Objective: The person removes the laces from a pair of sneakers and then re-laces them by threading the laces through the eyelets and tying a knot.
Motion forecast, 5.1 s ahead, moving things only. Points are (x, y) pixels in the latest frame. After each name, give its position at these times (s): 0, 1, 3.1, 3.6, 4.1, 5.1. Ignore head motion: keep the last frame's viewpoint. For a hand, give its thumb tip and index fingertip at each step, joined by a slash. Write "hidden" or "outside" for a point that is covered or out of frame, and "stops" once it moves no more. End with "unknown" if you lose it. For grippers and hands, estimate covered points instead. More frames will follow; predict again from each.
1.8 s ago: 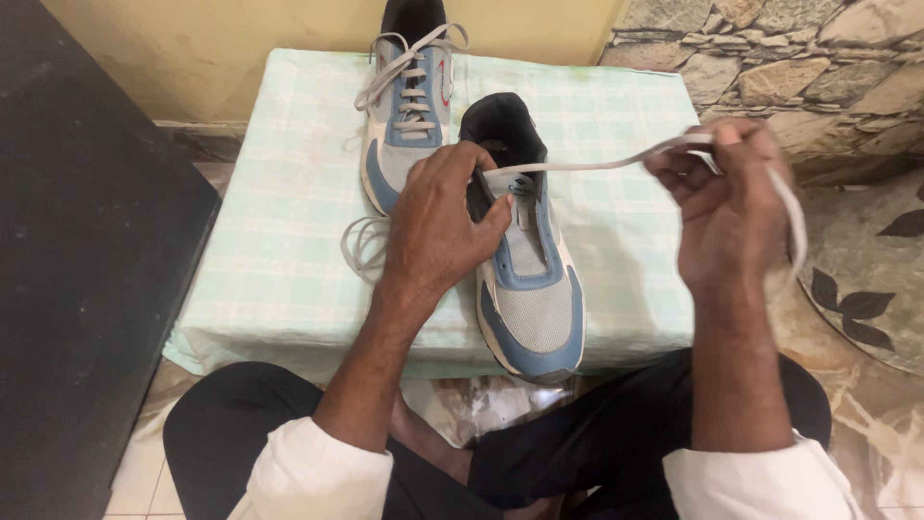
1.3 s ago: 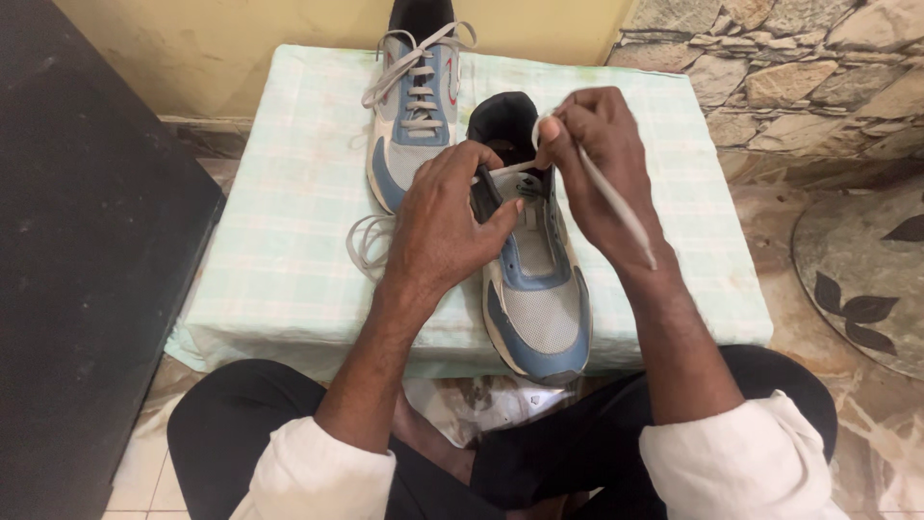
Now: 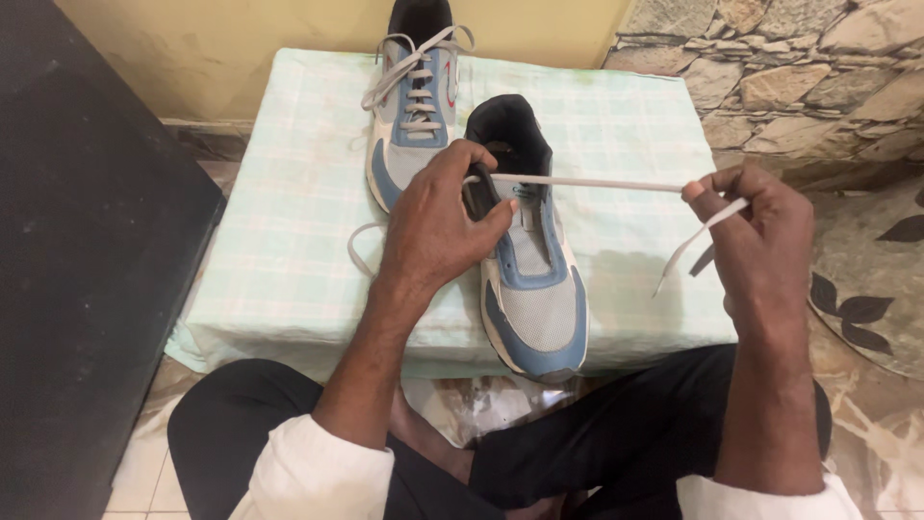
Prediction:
grey flat shoelace: (556, 181) (503, 183) (542, 181) (560, 190) (573, 202) (552, 193)
left hand: (511, 205)/(484, 163) (357, 143)/(350, 109) outside (535, 199)/(515, 177) (511, 192)/(501, 170) (655, 317)/(683, 286)
right hand: (695, 188)/(702, 193) (525, 185)/(532, 169) (677, 228)/(685, 233) (695, 240)/(695, 236) (714, 231)/(716, 233) (602, 261)/(619, 263)

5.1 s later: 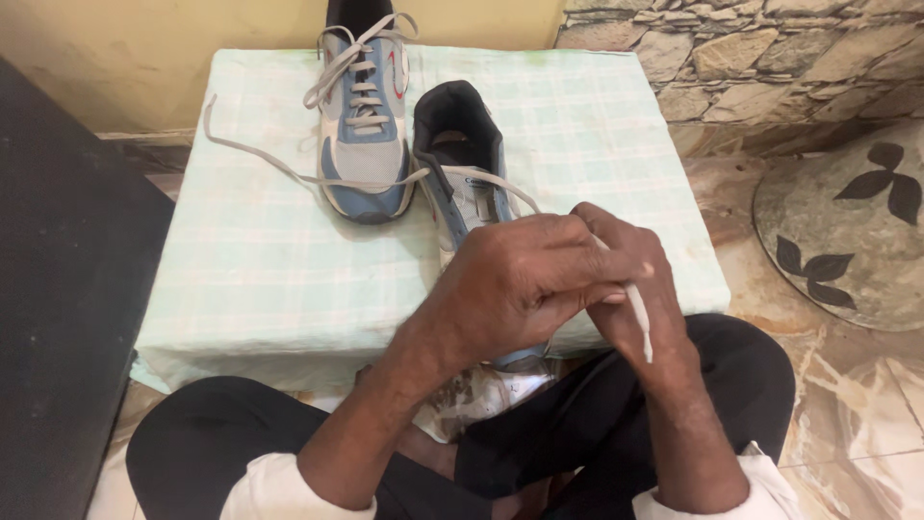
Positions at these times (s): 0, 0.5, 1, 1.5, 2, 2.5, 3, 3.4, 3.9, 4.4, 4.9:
grey flat shoelace: (505, 186) (509, 185) (466, 199) (447, 173) (462, 133) (465, 121) (462, 131) (461, 133) (465, 143) stops
left hand: (613, 304)/(636, 271) (299, 95)/(305, 101) (91, 73)/(108, 84) (305, 104)/(304, 105) (475, 174)/(474, 159) (519, 202)/(508, 173) (503, 227)/(500, 222) (489, 216)/(483, 218) (496, 246)/(491, 244) (496, 246)/(494, 246) (506, 249)/(509, 241)
right hand: (562, 251)/(580, 252) (594, 234)/(602, 239) (582, 204)/(580, 210) (527, 105)/(513, 69) (522, 174)/(507, 162) (522, 198)/(518, 182) (519, 222)/(523, 209) (500, 246)/(522, 222) (527, 226)/(523, 221) stops

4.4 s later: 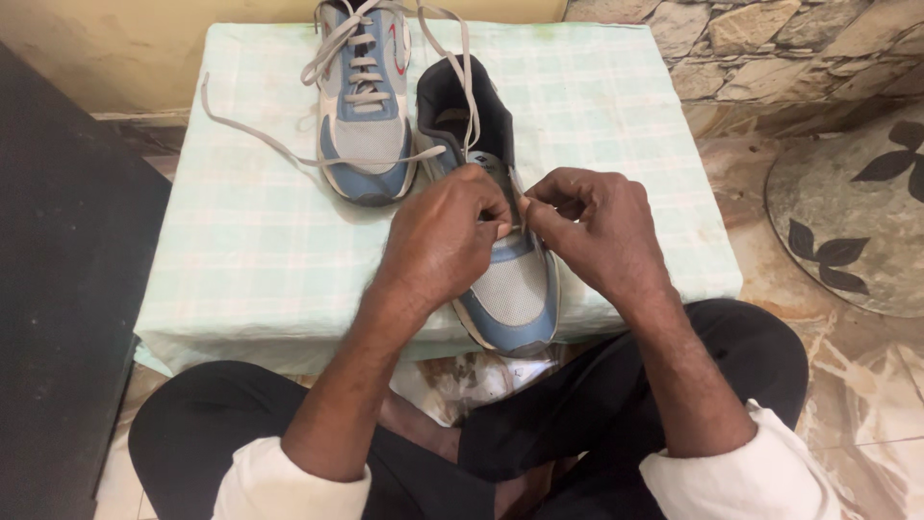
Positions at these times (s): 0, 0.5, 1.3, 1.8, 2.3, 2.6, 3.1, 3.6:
grey flat shoelace: (471, 116) (475, 117) (473, 117) (478, 118) (482, 121) (479, 121) (479, 124) (529, 224)
left hand: (500, 225)/(497, 225) (509, 228)/(513, 219) (513, 232)/(507, 220) (520, 230)/(516, 223) (516, 233)/(515, 218) (508, 225)/(506, 224) (519, 229)/(511, 222) (503, 207)/(499, 205)
right hand: (530, 205)/(532, 201) (528, 209)/(530, 201) (544, 242)/(539, 221) (544, 244)/(538, 222) (539, 235)/(542, 221) (537, 235)/(541, 223) (538, 231)/(543, 221) (772, 148)/(787, 144)

